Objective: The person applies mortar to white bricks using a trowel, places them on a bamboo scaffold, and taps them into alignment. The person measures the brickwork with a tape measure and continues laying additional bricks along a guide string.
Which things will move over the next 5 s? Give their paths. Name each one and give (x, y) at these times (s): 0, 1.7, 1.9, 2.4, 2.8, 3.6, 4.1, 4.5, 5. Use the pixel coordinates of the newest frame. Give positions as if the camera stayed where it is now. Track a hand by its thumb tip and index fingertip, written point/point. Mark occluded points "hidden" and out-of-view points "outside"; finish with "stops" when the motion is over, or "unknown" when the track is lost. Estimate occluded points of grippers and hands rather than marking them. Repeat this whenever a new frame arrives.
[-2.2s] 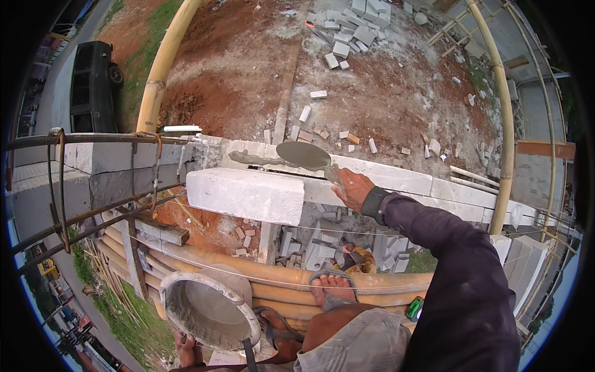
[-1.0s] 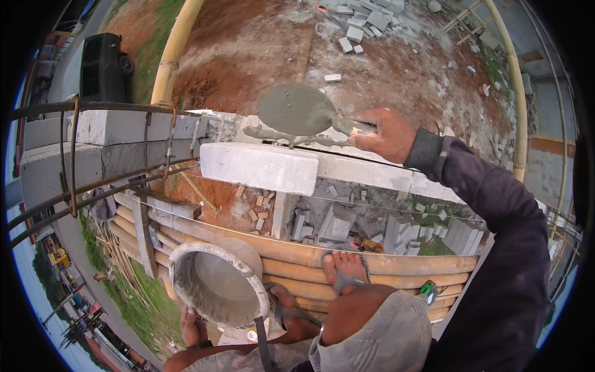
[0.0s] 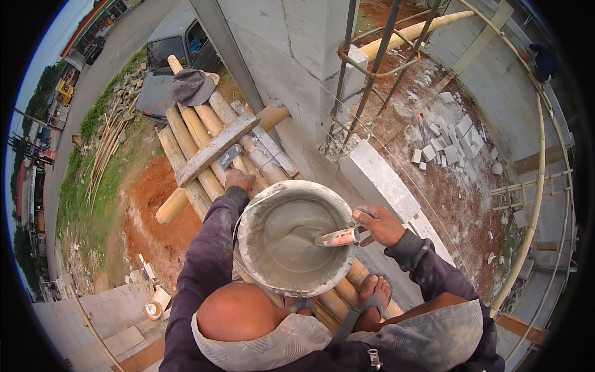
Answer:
hatchet with wooden handle: hidden (410, 193) (400, 184) (390, 177) (420, 205) (416, 216) (414, 213) (407, 211) (415, 211)
left hand: (248, 175)/(238, 177) (385, 199)/(361, 192) (386, 199)/(365, 188) (388, 200)/(369, 186) (380, 200)/(365, 193) (380, 200)/(377, 197) (379, 201)/(376, 195) (382, 200)/(369, 194) (379, 187)/(356, 181)
right hand: (353, 213)/(352, 216) (418, 216)/(421, 196) (412, 206)/(410, 184) (403, 202)/(402, 179) (422, 228)/(428, 207) (423, 238)/(427, 218) (422, 239)/(425, 216) (416, 237)/(418, 214) (420, 235)/(425, 221)

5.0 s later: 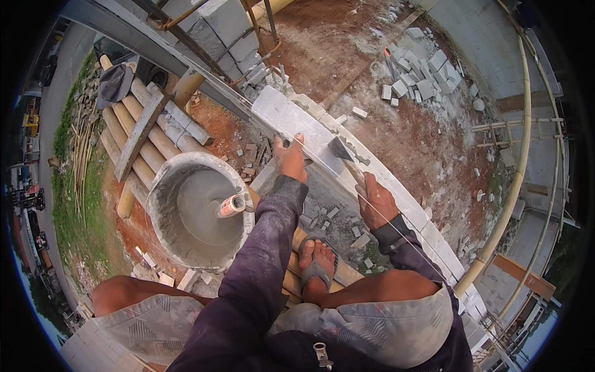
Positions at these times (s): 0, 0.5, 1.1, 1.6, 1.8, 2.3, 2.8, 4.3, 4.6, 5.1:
mortar trowel with oval blade: (230, 207) (230, 207) (230, 207) (230, 207) (230, 207) (230, 207) (230, 207) (216, 221) (225, 216) (330, 205)
hatchet with wooden handle: (349, 160) (353, 166) (343, 168) (310, 123) (333, 135) (369, 228) (351, 292) hidden hidden hidden
white mortar bucket: (201, 210) (201, 210) (201, 210) (201, 210) (201, 210) (201, 210) (201, 210) (193, 225) (196, 224) (205, 212)
left hand: (300, 136)/(279, 133) (300, 136)/(276, 131) (299, 136)/(274, 131) (302, 138)/(283, 128) (301, 138)/(280, 127) (292, 147)/(273, 146) (311, 151)/(287, 146) (167, 183)/(163, 184) (168, 179)/(164, 183) (157, 173)/(157, 175)
right hand: (358, 190)/(364, 172) (354, 195)/(362, 188) (352, 199)/(359, 184) (330, 155)/(338, 146) (340, 170)/(347, 161) (364, 245)/(371, 238) (305, 250)/(309, 246) (244, 231)/(238, 219) (262, 237)/(255, 221) (367, 247)/(363, 237)

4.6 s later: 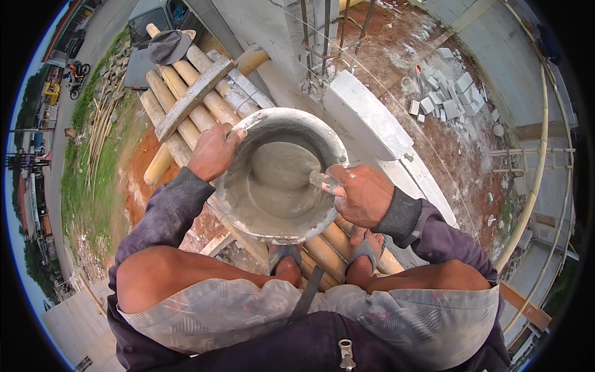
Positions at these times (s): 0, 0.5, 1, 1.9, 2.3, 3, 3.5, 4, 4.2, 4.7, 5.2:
mortar trowel with oval blade: (305, 175) (398, 178) (433, 183) (409, 142) (440, 189) (288, 159) (301, 180) stops
long white brick: (466, 311) (466, 311) (466, 311) (466, 311) (466, 311) (466, 311) (466, 311) (431, 334) (424, 329) (428, 334) (431, 337)
white mortar bucket: (281, 174) (273, 170) (270, 168) (256, 173) (254, 167) (266, 163) (280, 159) stops
left hand: (241, 133)/(230, 139) (222, 129)/(216, 134) (217, 129)/(217, 131) (201, 135)/(201, 137) (198, 126)/(199, 131) (216, 122)/(219, 121) (276, 110)/(274, 111) (296, 105)/(291, 104) (291, 102)/(286, 101) (279, 100)/(277, 98) (252, 118)/(254, 115)
right hand: (340, 200)/(333, 184) (427, 220)/(421, 214) (434, 209)/(441, 201) (420, 175)/(421, 165) (444, 223)/(448, 216) (315, 198)/(314, 180) (392, 200)/(395, 194) (429, 334)/(438, 344) (431, 341)/(429, 352) (424, 355)/(436, 363) (413, 357)/(440, 359)

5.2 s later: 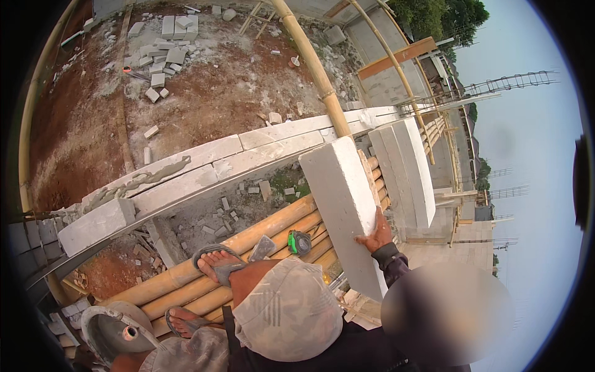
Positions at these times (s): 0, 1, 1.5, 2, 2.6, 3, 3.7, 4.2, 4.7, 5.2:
long white brick: (346, 209) (111, 97) (100, 168) (104, 181) (105, 188) (104, 191) (107, 188) (111, 189) (131, 181) (140, 178)
left hand: (94, 321)/(92, 316) outside/(95, 368) outside (148, 296)/(136, 288) (111, 238)/(104, 241) (113, 235)/(106, 247) (114, 230)/(110, 243) (109, 229)/(101, 234) (106, 233)/(97, 247) (96, 227)/(77, 222)
right hand: (357, 238)/(378, 205) (164, 104)/(114, 35) (119, 173)/(91, 156) (126, 183)/(96, 173) (126, 187)/(98, 180) (131, 190)/(103, 180) (137, 191)/(112, 179) (161, 182)/(127, 160) (204, 166)/(170, 135) (222, 157)/(192, 132)

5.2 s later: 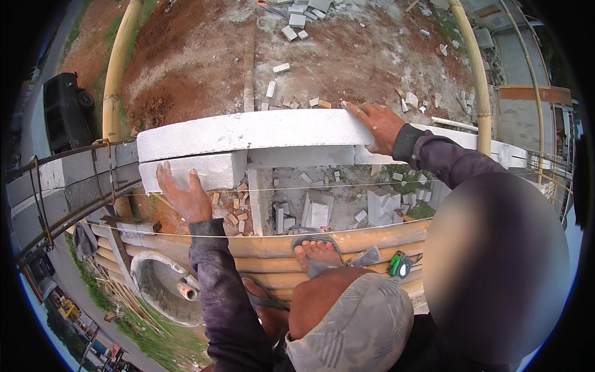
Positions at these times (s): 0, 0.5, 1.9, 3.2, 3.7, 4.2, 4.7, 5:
hatchet with wooden handle: (366, 258) (366, 258) (366, 258) (371, 240) (295, 144) (252, 138) (244, 138) (247, 141)
long white brick: (265, 130) (254, 129) (310, 139) (275, 140) (253, 137) (250, 137) (247, 138) (245, 138)
left hand: (190, 173)/(167, 162) (185, 159)/(167, 139) (264, 153)/(275, 110) (270, 148)/(273, 116) (221, 124)/(208, 108) (212, 131)/(202, 116) unknown
right hand: (372, 146)/(347, 104) (371, 148)/(349, 108) (378, 286)/(382, 277) (372, 240)/(370, 225) (323, 174)/(310, 140) (287, 166)/(270, 136) (280, 171)/(263, 139) (278, 171)/(265, 139)

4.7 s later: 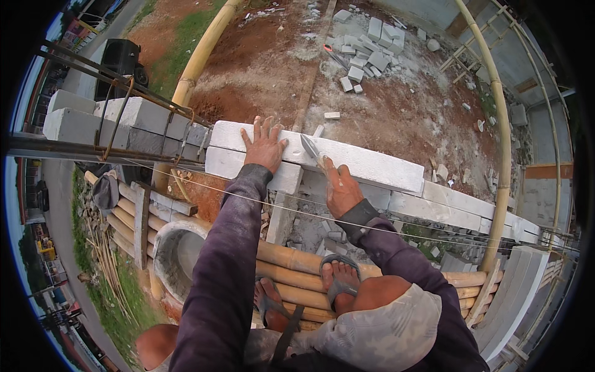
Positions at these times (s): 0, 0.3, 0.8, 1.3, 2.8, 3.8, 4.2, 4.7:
hatchet with wooden handle: (315, 153) (316, 157) (383, 173) (395, 180) (298, 157) (339, 104) (312, 123) (304, 132)
long white brick: (316, 154) (314, 154) (327, 156) (340, 157) (317, 154) stops
right hand: (332, 190)/(328, 160) (331, 190)/(328, 161) (383, 205)/(389, 194) (388, 214)/(397, 209) (316, 191)/(321, 181) (355, 131)/(358, 122) (325, 134)/(325, 132) (321, 134)/(322, 138)

